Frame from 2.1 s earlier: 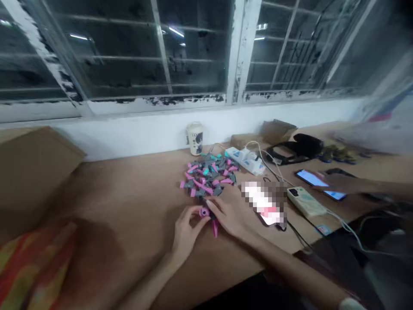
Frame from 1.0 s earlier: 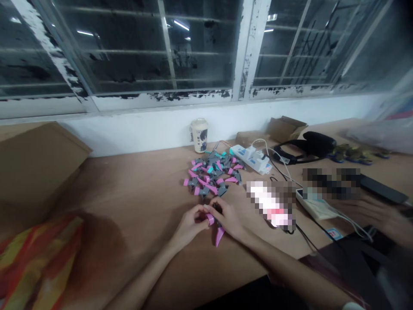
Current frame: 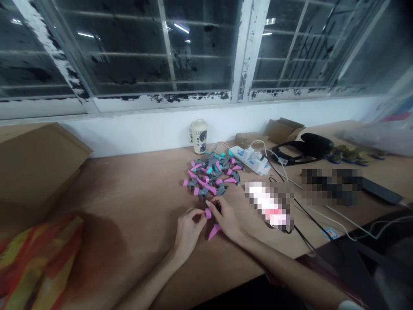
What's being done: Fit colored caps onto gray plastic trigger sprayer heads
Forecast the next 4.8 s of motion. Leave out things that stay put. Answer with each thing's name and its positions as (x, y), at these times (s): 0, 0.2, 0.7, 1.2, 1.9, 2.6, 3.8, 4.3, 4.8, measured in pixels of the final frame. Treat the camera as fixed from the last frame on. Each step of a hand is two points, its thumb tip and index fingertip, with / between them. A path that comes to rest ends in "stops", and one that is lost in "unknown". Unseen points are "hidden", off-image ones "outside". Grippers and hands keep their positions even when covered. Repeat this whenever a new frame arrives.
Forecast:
gray sprayer head with pink collar and trigger: (214, 220) (221, 212) (222, 216) (220, 222) (220, 223) (219, 223) (216, 219) (187, 197) (167, 193)
small white round gasket insert: hidden (199, 206) (210, 211) (212, 215) (214, 216) (213, 217) (212, 213) hidden hidden
left hand: (205, 216)/(207, 217) (198, 207)/(199, 209) (207, 209)/(209, 214) (209, 216)/(207, 219) (209, 220)/(210, 221) (209, 221)/(211, 220) (209, 219)/(208, 210) (178, 194)/(179, 193) unknown
right hand: (210, 203)/(211, 206) (218, 194)/(215, 203) (215, 197)/(209, 204) (212, 200)/(208, 206) (211, 202)/(209, 209) (210, 203)/(211, 210) (213, 201)/(212, 206) (216, 199)/(210, 203) (209, 210)/(210, 208)

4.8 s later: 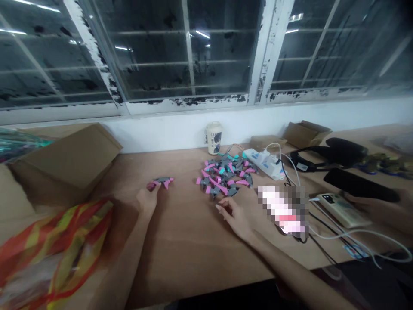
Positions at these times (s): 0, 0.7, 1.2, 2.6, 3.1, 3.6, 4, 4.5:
gray sprayer head with pink collar and trigger: (181, 187) (160, 181) stops
gray sprayer head with pink collar and trigger: (216, 189) (218, 193) (214, 200) (216, 210) (217, 210) (216, 212) (217, 208) (216, 203)
right hand: (219, 206)/(220, 205) (214, 213)/(218, 202) (209, 205)/(205, 199) (210, 213)/(209, 207) (211, 214)/(208, 209) (210, 214)/(209, 211) (211, 212)/(210, 206) (215, 207)/(214, 201)

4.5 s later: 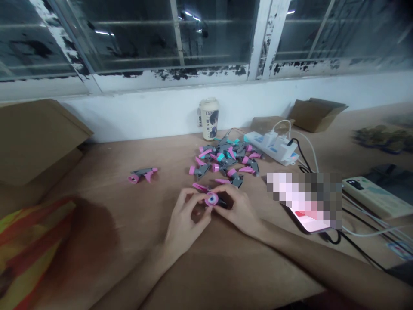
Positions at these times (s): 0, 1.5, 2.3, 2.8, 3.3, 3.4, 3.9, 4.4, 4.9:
left hand: (209, 208)/(212, 202) (205, 205)/(215, 198) (207, 198)/(213, 199) (210, 203)/(211, 205) (208, 201)/(209, 204) (204, 199)/(206, 200) (204, 204)/(212, 200) (207, 204)/(211, 200) (208, 204)/(209, 202)
right hand: (214, 204)/(212, 196) (212, 204)/(213, 196) (211, 208)/(213, 197) (209, 211)/(211, 201) (209, 210)/(211, 198) (210, 207)/(212, 194) (210, 210)/(211, 195) stops

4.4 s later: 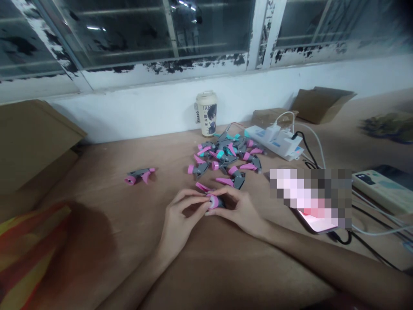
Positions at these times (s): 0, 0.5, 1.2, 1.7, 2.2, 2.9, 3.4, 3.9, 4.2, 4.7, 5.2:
gray sprayer head with pink collar and trigger: (216, 200) (218, 201) (218, 204) (215, 199) (214, 206) (196, 189) (152, 173) (156, 173) stops
gray sprayer head with pink collar and trigger: (199, 168) (199, 168) (199, 168) (199, 168) (199, 168) (199, 168) (199, 168) (199, 168) (209, 176) (215, 200) (217, 200)
left hand: (207, 206)/(211, 201) (207, 206)/(209, 203) (208, 210)/(208, 214) (202, 201)/(214, 205) (204, 205)/(207, 217) (194, 196)/(191, 183) (156, 177)/(151, 171) (195, 179)/(193, 164) (204, 182)/(203, 173) (206, 201)/(206, 196) (199, 194)/(204, 189)
right hand: (210, 214)/(209, 197) (210, 213)/(211, 197) (208, 214)/(210, 205) (210, 213)/(212, 198) (209, 215)/(211, 205) (206, 224)/(208, 193) (207, 218)/(211, 204) (209, 212)/(212, 208) (212, 206)/(212, 195) (212, 207)/(210, 195) (212, 212)/(206, 193)

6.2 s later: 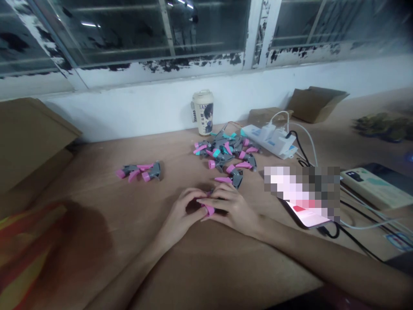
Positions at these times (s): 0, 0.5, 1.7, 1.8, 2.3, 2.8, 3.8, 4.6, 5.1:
gray sprayer head with pink collar and trigger: (212, 207) (210, 211) (212, 204) (213, 204) (216, 199) (216, 205) (216, 202) (217, 203) (202, 198)
left hand: (207, 207)/(209, 200) (205, 211)/(211, 201) (201, 208)/(203, 215) (198, 206)/(200, 211) (202, 200)/(203, 209) (204, 205)/(201, 208) (206, 208)/(207, 208) (207, 210)/(210, 207) (201, 204)/(196, 193)
right hand: (206, 216)/(198, 206) (202, 220)/(197, 211) (209, 208)/(203, 200) (210, 206)/(205, 198) (209, 205)/(208, 194) (206, 212)/(206, 201) (209, 207)/(206, 201) (207, 209)/(209, 204) (204, 218)/(203, 195)

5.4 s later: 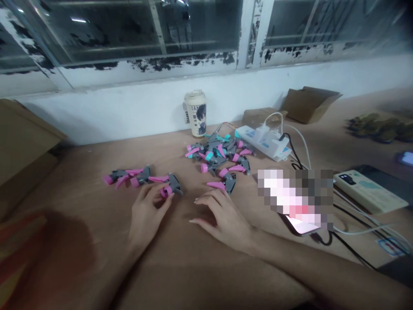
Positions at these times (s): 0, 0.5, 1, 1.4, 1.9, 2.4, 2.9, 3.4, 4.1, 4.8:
gray sprayer head with pink collar and trigger: (170, 185) (154, 179) (158, 181) stops
gray sprayer head with pink collar and trigger: (228, 182) (224, 179) (224, 176) (216, 181) (209, 195) (206, 212) (203, 218) (205, 217) (207, 212) (207, 209)
left hand: (172, 196)/(170, 186) (153, 186)/(154, 176) (182, 203)/(186, 193) (184, 203)/(187, 195) (194, 215)/(204, 212) (189, 211)/(193, 208) (193, 218)/(194, 209) (194, 220)/(196, 209) (194, 212)/(195, 214) (182, 199)/(185, 204)
right hand: (196, 220)/(196, 206) (206, 196)/(213, 180) (211, 195)/(210, 186) (205, 203)/(200, 199) (204, 199)/(205, 183) (197, 218)/(197, 205) (193, 229)/(192, 212) (194, 229)/(195, 214) (198, 217)/(198, 205) (196, 218)/(196, 201)

